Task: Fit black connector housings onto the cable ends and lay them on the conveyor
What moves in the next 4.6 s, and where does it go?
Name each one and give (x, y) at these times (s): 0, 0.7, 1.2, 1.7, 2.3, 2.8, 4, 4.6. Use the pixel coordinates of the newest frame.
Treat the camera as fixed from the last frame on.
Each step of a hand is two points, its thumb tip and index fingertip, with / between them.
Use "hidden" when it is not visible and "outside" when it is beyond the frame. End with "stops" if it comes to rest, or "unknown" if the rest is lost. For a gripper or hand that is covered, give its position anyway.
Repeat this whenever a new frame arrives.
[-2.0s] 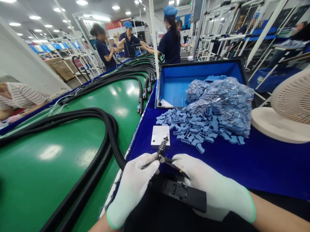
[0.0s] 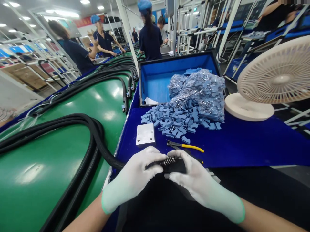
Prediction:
black corrugated hose with connector: (159, 166) (155, 175) (119, 162) (120, 111) (125, 113) (126, 111) (104, 134) (104, 134)
black corrugated hose with connector: hidden hidden hidden hidden hidden hidden (46, 194) (151, 183)
small blue plastic clip: hidden hidden hidden (185, 137) (147, 129) (133, 128) (111, 136) (111, 136)
left hand: (161, 167)/(170, 162) (162, 182)/(163, 141) (125, 150)/(125, 143) (131, 110)/(131, 109) (135, 114)/(134, 113) (134, 113)/(134, 113) (14, 144)/(30, 124) (144, 184)/(149, 182)
right hand: (172, 175)/(168, 157) (167, 182)/(157, 157) (179, 154)/(174, 152) (189, 141)/(188, 141) (148, 133)/(146, 134) (132, 135)/(141, 136) outside/(88, 183) (167, 191)/(170, 185)

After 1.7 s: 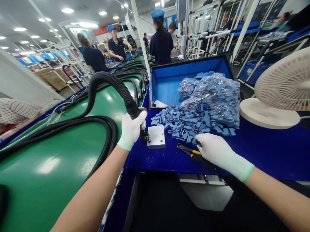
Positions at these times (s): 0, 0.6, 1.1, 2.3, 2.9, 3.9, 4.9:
black corrugated hose with connector: (134, 112) (138, 114) (138, 112) (122, 133) stops
black corrugated hose with connector: hidden hidden hidden (75, 182) (163, 183) (160, 176) (163, 172)
yellow and black pliers: (191, 152) (191, 152) (191, 152) (191, 152) (191, 152) (166, 156) (171, 156)
small blue plastic clip: (196, 141) (158, 130) (145, 129) (126, 135) stops
left hand: (146, 112)/(145, 111) (149, 115)/(148, 114) (148, 114)/(146, 114) (56, 136)/(66, 120) (156, 184)/(160, 183) (151, 150)/(153, 143) (160, 140)/(160, 135)
right hand: (200, 145)/(199, 145) (160, 134)/(158, 135) (145, 136)/(153, 137) outside/(106, 177) (180, 193)/(182, 187) (164, 169)/(157, 162) (172, 162)/(171, 157)

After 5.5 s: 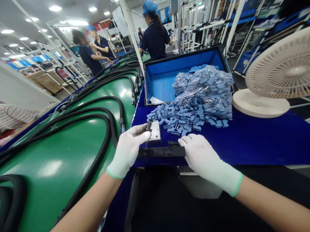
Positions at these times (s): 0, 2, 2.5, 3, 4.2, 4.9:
black corrugated hose with connector: (157, 152) (120, 113) (130, 114) (127, 112) (116, 135) (116, 135)
black corrugated hose with connector: (66, 211) (66, 211) (66, 211) (66, 211) (38, 211) (161, 172)
small blue plastic clip: hidden hidden (166, 130) (138, 127) (115, 139) (115, 139)
left hand: (152, 132)/(150, 124) (135, 112)/(133, 110) (142, 113)/(141, 112) (142, 113)/(141, 111) (54, 176)/(65, 171) (145, 171)/(153, 167)
right hand: (186, 155)/(178, 145) (184, 133)/(185, 134) (168, 133)/(166, 130) (140, 133)/(148, 133) (134, 160)/(131, 152) (170, 188)/(168, 176)

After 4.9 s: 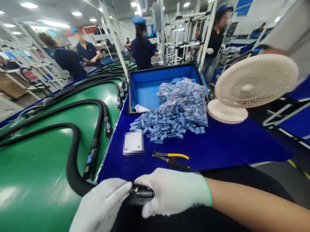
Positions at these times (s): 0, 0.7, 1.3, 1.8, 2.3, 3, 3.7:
black corrugated hose with connector: (135, 193) (130, 178) (133, 179) (133, 182) (139, 181) (144, 164) (149, 170)
yellow and black pliers: (171, 159) (144, 160) (132, 168) (137, 166) (144, 166) (159, 162) (176, 158)
left hand: (121, 192)/(130, 186) (119, 163)/(121, 156) (122, 164)/(124, 157) (126, 149)/(133, 141) (130, 151)/(134, 143) (138, 164)/(144, 153) (146, 174)/(152, 166)
right hand: (146, 209)/(146, 194) (157, 171)/(147, 171) (149, 177)/(128, 171) (151, 176)/(145, 175) (150, 176)/(149, 172) (149, 178)/(150, 162) (151, 188)/(148, 165)

